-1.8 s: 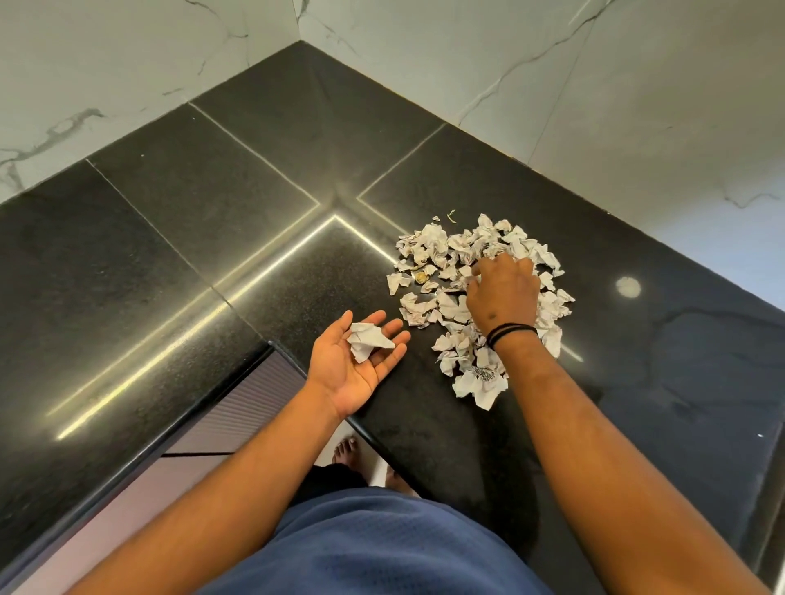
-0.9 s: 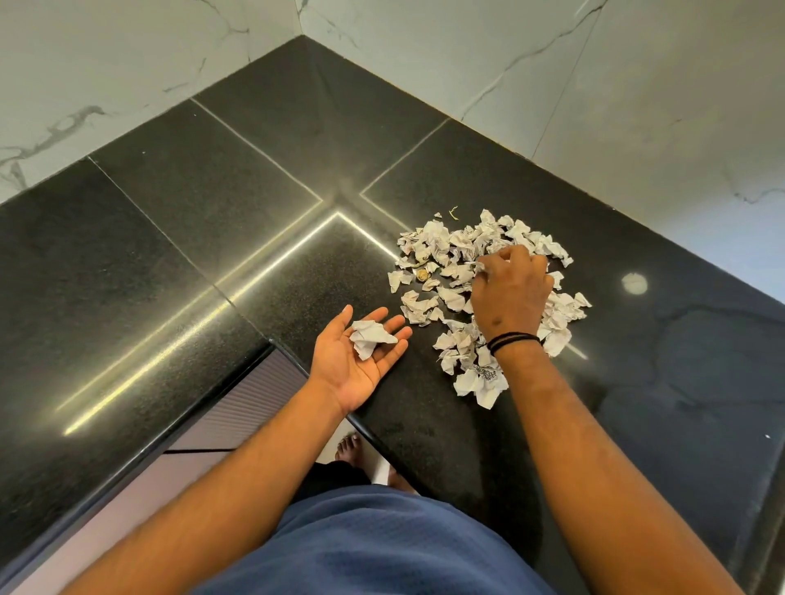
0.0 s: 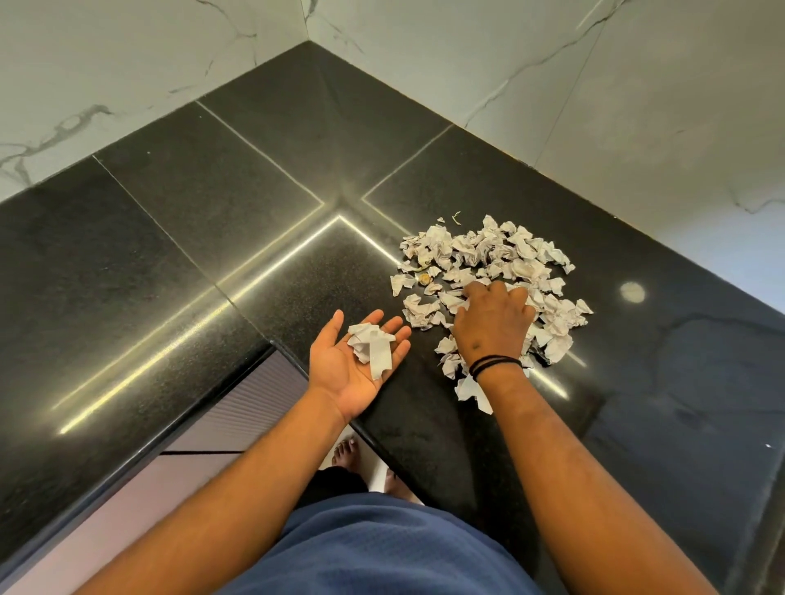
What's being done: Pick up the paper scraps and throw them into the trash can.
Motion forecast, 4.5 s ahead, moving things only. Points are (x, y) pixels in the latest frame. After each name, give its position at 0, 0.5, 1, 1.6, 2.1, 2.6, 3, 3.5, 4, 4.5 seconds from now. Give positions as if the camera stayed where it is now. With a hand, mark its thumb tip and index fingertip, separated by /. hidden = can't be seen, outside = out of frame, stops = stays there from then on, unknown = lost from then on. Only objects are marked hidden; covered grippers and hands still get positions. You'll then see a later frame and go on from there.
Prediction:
handful of white paper scraps: (372, 346) (374, 344) (374, 329) (370, 343) (364, 333) (363, 343) (357, 341) (355, 340) (357, 347) (358, 335)
left hand: (346, 312)/(386, 316) (346, 311)/(384, 314) (333, 302)/(381, 299) (342, 308)/(378, 306) (344, 301)/(384, 300) (347, 315)/(373, 303) (338, 313)/(365, 303) (337, 312)/(364, 302) (335, 319)/(365, 311) (346, 305)/(375, 296)
right hand: (469, 305)/(471, 296) (471, 304)/(471, 297) (361, 327)/(364, 319) (453, 298)/(459, 290) (355, 330)/(365, 325) (410, 323)/(421, 308) (410, 302)/(413, 302) (442, 287)/(440, 284) (408, 301)/(409, 300) (350, 323)/(359, 318)

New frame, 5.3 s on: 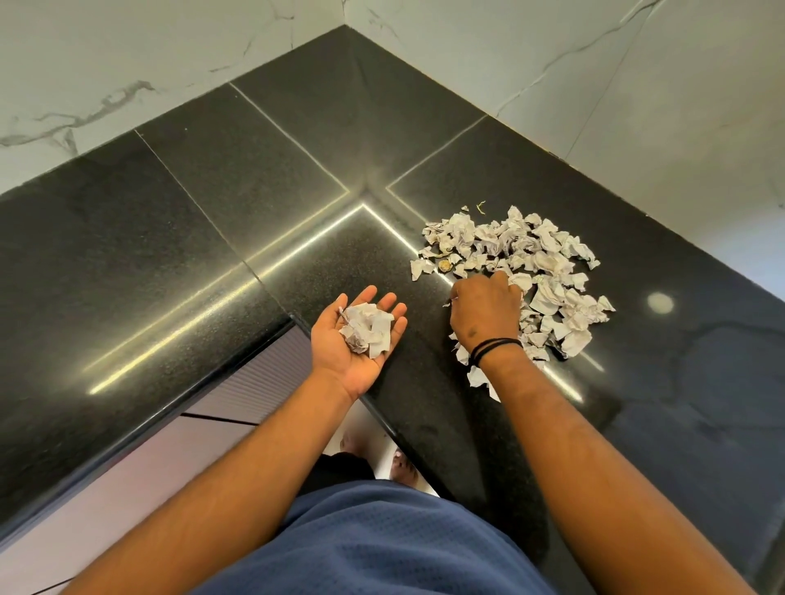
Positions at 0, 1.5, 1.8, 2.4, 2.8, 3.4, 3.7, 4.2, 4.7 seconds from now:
handful of white paper scraps: (367, 330) outside outside outside outside hidden hidden hidden hidden
left hand: (349, 299)/(379, 294) outside outside outside outside (220, 492)/(253, 491) (363, 382)/(384, 388) (393, 309)/(405, 304) (410, 271)/(397, 256)
right hand: (463, 298)/(459, 296) (107, 586)/outside outside outside outside (274, 474)/(267, 477) (407, 385)/(394, 392) (414, 335)/(410, 331) (411, 240)/(430, 215)

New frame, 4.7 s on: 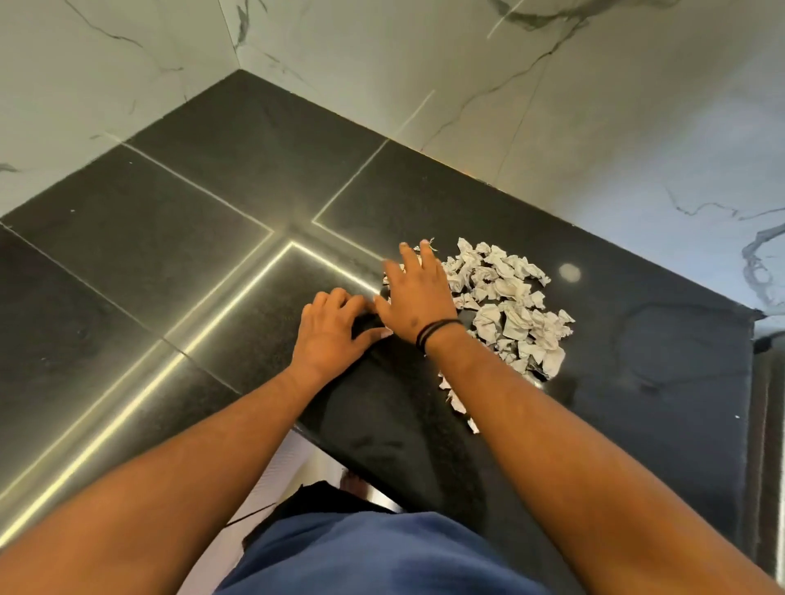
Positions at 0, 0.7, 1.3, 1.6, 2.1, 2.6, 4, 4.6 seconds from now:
handful of white paper scraps: hidden hidden hidden hidden hidden hidden (522, 321) (378, 325)
pile of torn paper scraps: (500, 314) (500, 314) (478, 332) (482, 336) (471, 340) (464, 340) (456, 344) (456, 344)
left hand: (385, 328)/(365, 313) (373, 314)/(371, 297) (373, 315)/(370, 297) (371, 315)/(370, 297) (370, 316)/(369, 297) (370, 317)/(370, 296) (365, 284)/(379, 297) (370, 289)/(402, 302)
right hand: (377, 296)/(389, 266) (412, 252)/(419, 233) (434, 258)/(450, 238) (438, 268)/(453, 265) (497, 268)/(514, 280) (464, 261)/(474, 271) (515, 309)/(518, 299) (478, 305)/(488, 290)

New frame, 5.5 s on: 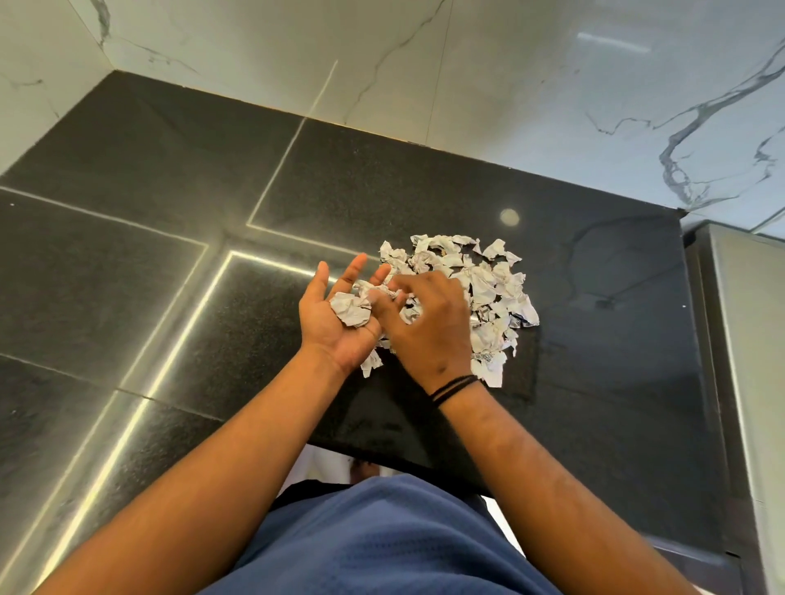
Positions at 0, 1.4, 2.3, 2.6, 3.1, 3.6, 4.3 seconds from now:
handful of white paper scraps: (355, 305) (394, 321) (400, 313) (403, 314) (409, 311) (388, 313) (373, 300)
left hand: (330, 262)/(369, 262) (380, 287)/(413, 287) (390, 280)/(426, 279) (388, 281)/(423, 281) (391, 278)/(428, 279) (376, 275)/(420, 274) (335, 278)/(375, 260)
right hand: (376, 292)/(393, 285) (499, 295)/(511, 286) (438, 307)/(437, 309) (536, 320)/(549, 300) (468, 292)/(468, 282) (403, 331)/(402, 308) (426, 262)/(404, 273)

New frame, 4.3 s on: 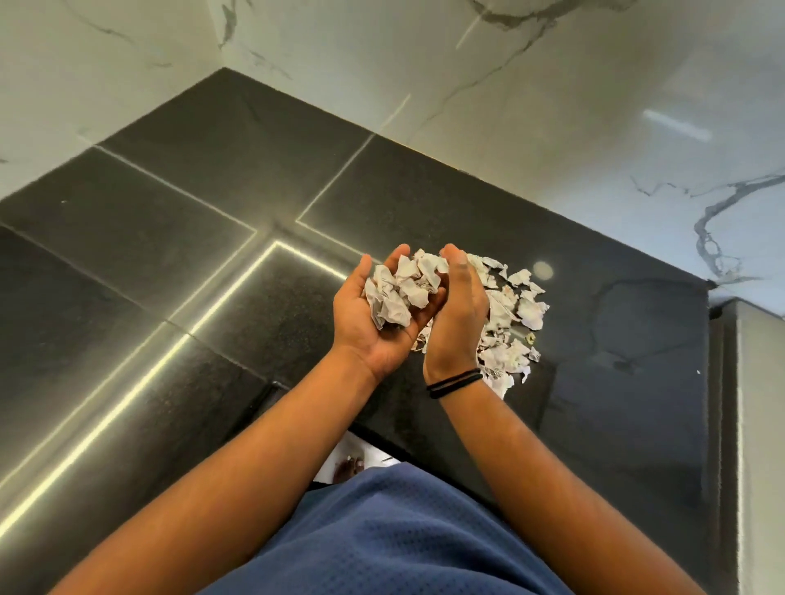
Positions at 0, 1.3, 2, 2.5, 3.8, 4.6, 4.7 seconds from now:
handful of white paper scraps: (400, 291) outside outside outside hidden hidden hidden
left hand: (373, 258)/(410, 253) outside outside outside (397, 347)/(386, 322) (425, 329)/(427, 324) (425, 334)/(427, 328)
right hand: (455, 255)/(434, 261) outside outside outside (459, 337)/(450, 343) (428, 336)/(427, 314) (427, 335)/(428, 317)

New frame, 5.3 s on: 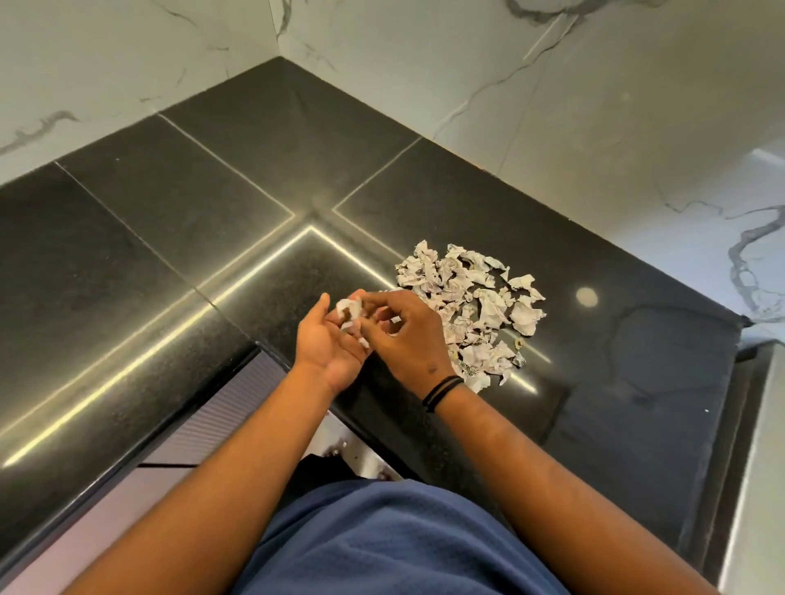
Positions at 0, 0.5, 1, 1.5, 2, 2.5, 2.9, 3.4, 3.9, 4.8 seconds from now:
handful of white paper scraps: (351, 315) (320, 327) (334, 322) (328, 334) (340, 335) (336, 337) (338, 329) (330, 335) (334, 328) (344, 341)
left hand: (330, 297)/(366, 297) (301, 311)/(329, 304) (309, 305)/(339, 295) (307, 318)/(336, 309) (316, 314)/(349, 307) (318, 318)/(347, 313) (320, 307)/(349, 301) (312, 315)/(338, 306) (312, 307)/(339, 297) (324, 318)/(351, 309)
right hand: (363, 320)/(362, 302) (378, 338)/(373, 343) (382, 284)/(373, 278) (389, 332)/(391, 328) (383, 293)/(376, 285) (396, 288)/(395, 284) (376, 301)/(366, 286) (390, 307)/(388, 310) (401, 305)/(392, 296) (411, 312)/(408, 310)

